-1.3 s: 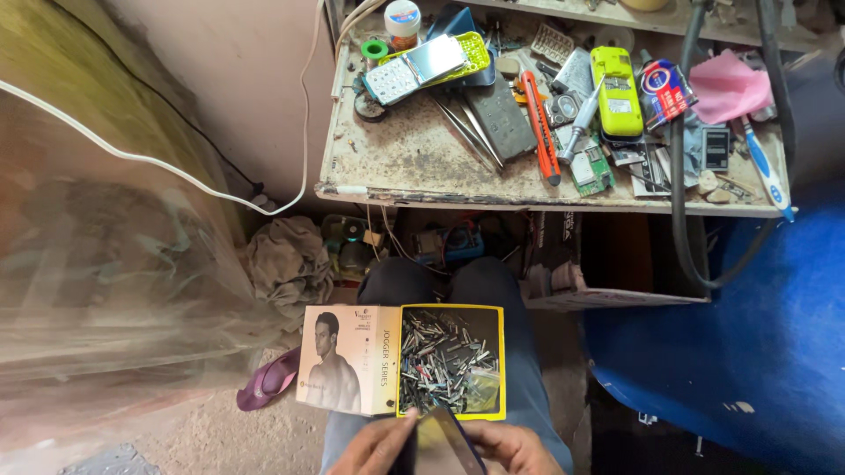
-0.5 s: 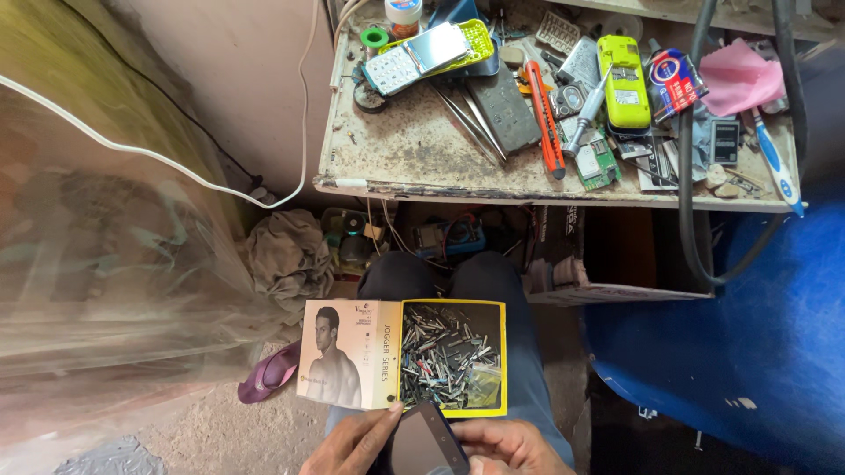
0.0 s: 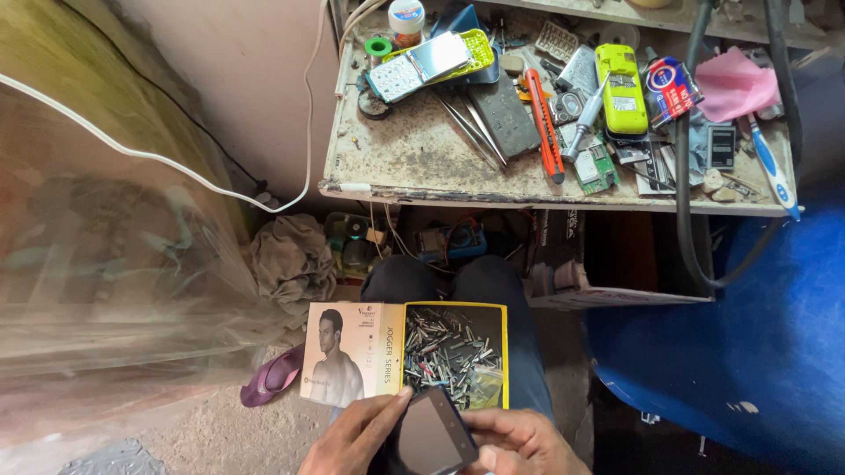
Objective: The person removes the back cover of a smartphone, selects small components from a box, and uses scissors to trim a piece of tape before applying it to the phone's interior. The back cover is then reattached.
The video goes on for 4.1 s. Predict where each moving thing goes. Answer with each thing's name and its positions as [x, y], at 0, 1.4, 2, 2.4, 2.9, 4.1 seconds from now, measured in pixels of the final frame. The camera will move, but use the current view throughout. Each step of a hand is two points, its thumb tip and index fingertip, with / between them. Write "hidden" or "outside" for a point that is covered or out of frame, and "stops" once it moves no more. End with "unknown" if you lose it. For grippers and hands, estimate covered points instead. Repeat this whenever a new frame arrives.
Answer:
black smartphone: [428, 435] [440, 456] [428, 417] [430, 417] [439, 377] [404, 312]
left hand: [382, 437]/[407, 394] outside/[416, 415] [428, 473]/[403, 377] [428, 471]/[407, 376] [452, 422]/[410, 338] [438, 339]/[364, 284]
right hand: [486, 446]/[454, 418] outside/[441, 437] [479, 427]/[452, 391] [483, 429]/[453, 390] [479, 389]/[466, 344] [427, 394]/[412, 371]

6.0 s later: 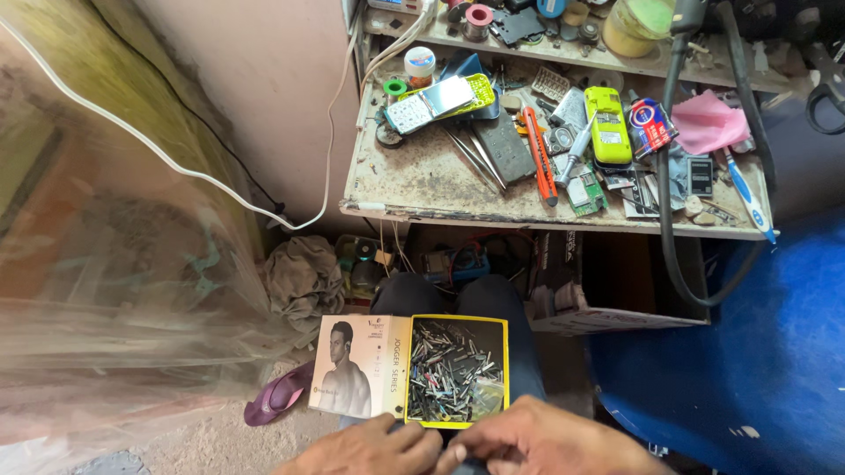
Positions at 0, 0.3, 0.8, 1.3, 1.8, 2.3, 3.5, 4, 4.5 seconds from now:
black smartphone: [456, 463] [433, 433] [404, 392] [405, 350] [404, 345] [409, 353] [364, 355] [408, 202] [430, 189]
dark phone back cover: hidden hidden hidden [424, 359] [420, 349] [425, 358] [489, 346] [530, 324] [526, 328]
left hand: [426, 468]/[452, 441] outside/[456, 460] [421, 424]/[388, 354] [423, 361]/[383, 323] [418, 356]/[383, 321] [405, 367]/[380, 324] [349, 338]/[378, 323] [416, 186]/[422, 158] [433, 179]/[425, 157]
right hand: [495, 468]/[461, 460] [493, 474]/[469, 471] outside/[421, 423] [439, 440]/[433, 385] [453, 430]/[439, 377] [451, 420]/[454, 355] [510, 389]/[526, 333] [523, 400]/[543, 336] [525, 371]/[534, 341]

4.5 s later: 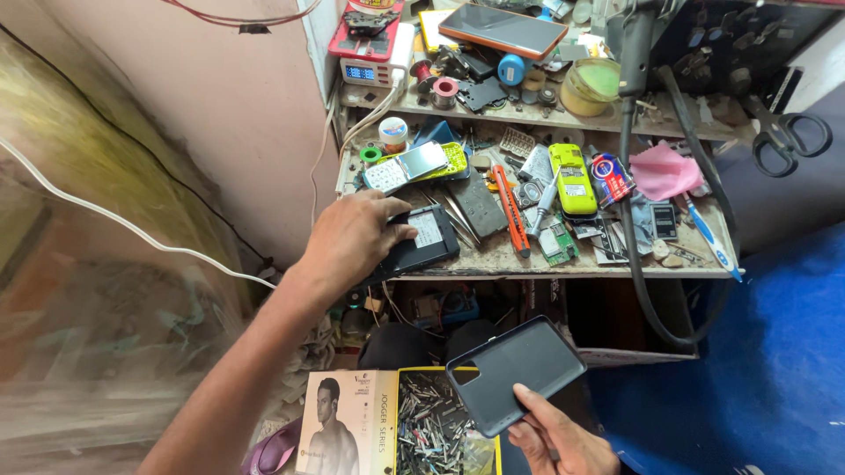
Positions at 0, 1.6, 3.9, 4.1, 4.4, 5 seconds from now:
dark phone back cover: [516, 375] [430, 453] hidden hidden hidden hidden
black-handled scissors: [775, 133] hidden [838, 184] [745, 285] [599, 388] [581, 399]
left hand: [414, 234]/[405, 213] [385, 430]/[385, 421] unknown
right hand: [518, 421]/[525, 388] outside/[469, 457] outside [841, 330]/[835, 316] [692, 392]/[685, 374] [665, 396]/[659, 380]

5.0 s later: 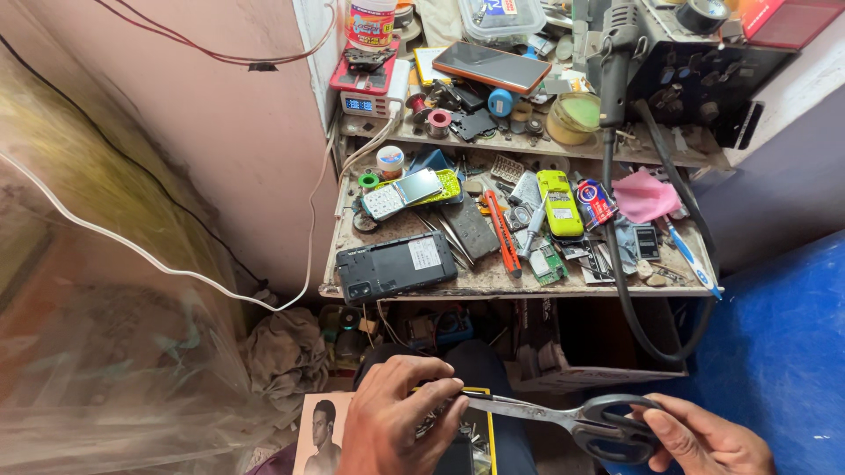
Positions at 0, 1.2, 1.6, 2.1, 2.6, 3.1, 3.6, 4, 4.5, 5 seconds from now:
black-handled scissors: [574, 420] [523, 415] [515, 408] [511, 409] [498, 408] [489, 417] [456, 454] [468, 463] [578, 377] [686, 256]
small thin black strip: hidden hidden hidden hidden hidden hidden hidden [422, 405] [420, 406] [422, 384]
left hand: [464, 404]/[454, 388] [410, 374]/[404, 364] [404, 369]/[393, 358] [401, 368]/[383, 356] [390, 366]/[380, 359] [390, 367]/[379, 358] [405, 394]/[401, 381] [412, 416]/[405, 406] [398, 420]/[394, 415] [386, 404]/[397, 405]
right hand: [657, 414]/[650, 399] [590, 443]/[592, 418] [584, 444]/[587, 417] [582, 447]/[587, 417] [565, 458]/[575, 435] [544, 472]/[551, 470] outside/[482, 470] outside [629, 431]/[568, 403] [691, 280]/[714, 267]

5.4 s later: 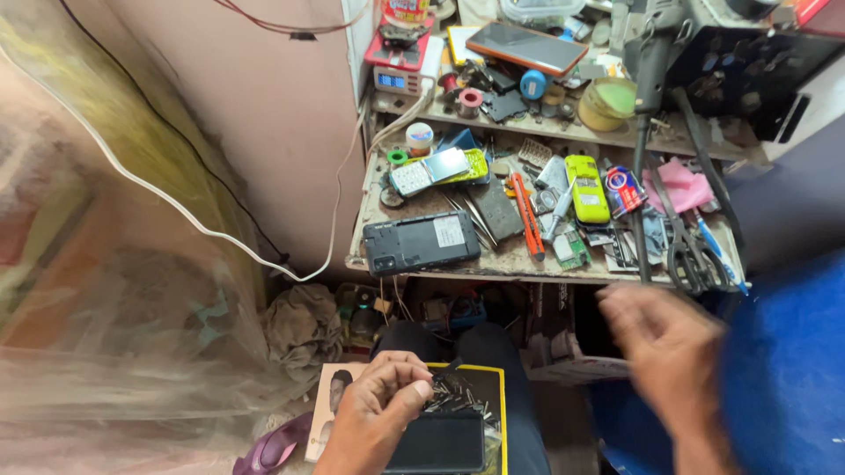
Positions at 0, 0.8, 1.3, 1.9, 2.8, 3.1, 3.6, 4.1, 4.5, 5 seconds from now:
dark phone back cover: [436, 443] [436, 443] [436, 443] [436, 443] [430, 444] [431, 459] outside outside stops
small thin black strip: [445, 369] [446, 454] [440, 455] [431, 456] hidden hidden hidden hidden hidden hidden
left hand: [423, 388]/[427, 389] [435, 467]/[428, 468] [406, 460]/[399, 461] outside/[406, 465] [396, 436]/[387, 403] [399, 448]/[401, 425] outside outside outside outside
right hand: [618, 307]/[620, 298] [461, 463]/[459, 459] [594, 435]/[600, 437] [485, 468]/[484, 444] [456, 449]/[460, 441] [457, 458]/[459, 447] outside outside outside outside

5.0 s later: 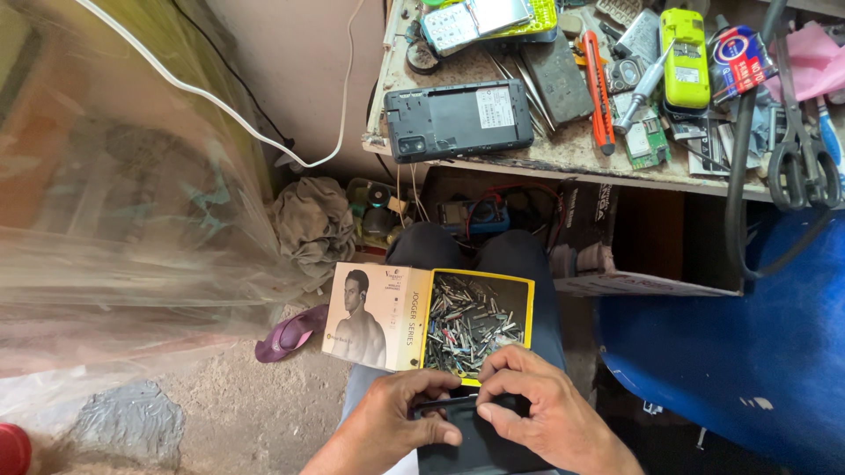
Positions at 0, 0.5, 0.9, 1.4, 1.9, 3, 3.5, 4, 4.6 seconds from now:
dark phone back cover: [470, 439] [470, 439] [470, 439] [469, 438] [467, 437] [458, 425] stops
left hand: [457, 437]/[454, 387] [458, 430]/[454, 390] [458, 427]/[452, 392] [459, 426]/[452, 391] [448, 405]/[447, 389] [436, 391]/[437, 368] [435, 390]/[434, 369] [434, 389]/[432, 377] [439, 398]/[434, 380]
right hand: [483, 413]/[484, 405] [482, 414]/[485, 403] [483, 417]/[486, 404] [482, 416]/[484, 401] [480, 416]/[484, 401] [484, 406]/[498, 385] [474, 403]/[485, 372] [467, 398]/[480, 374] [469, 393]/[478, 379]

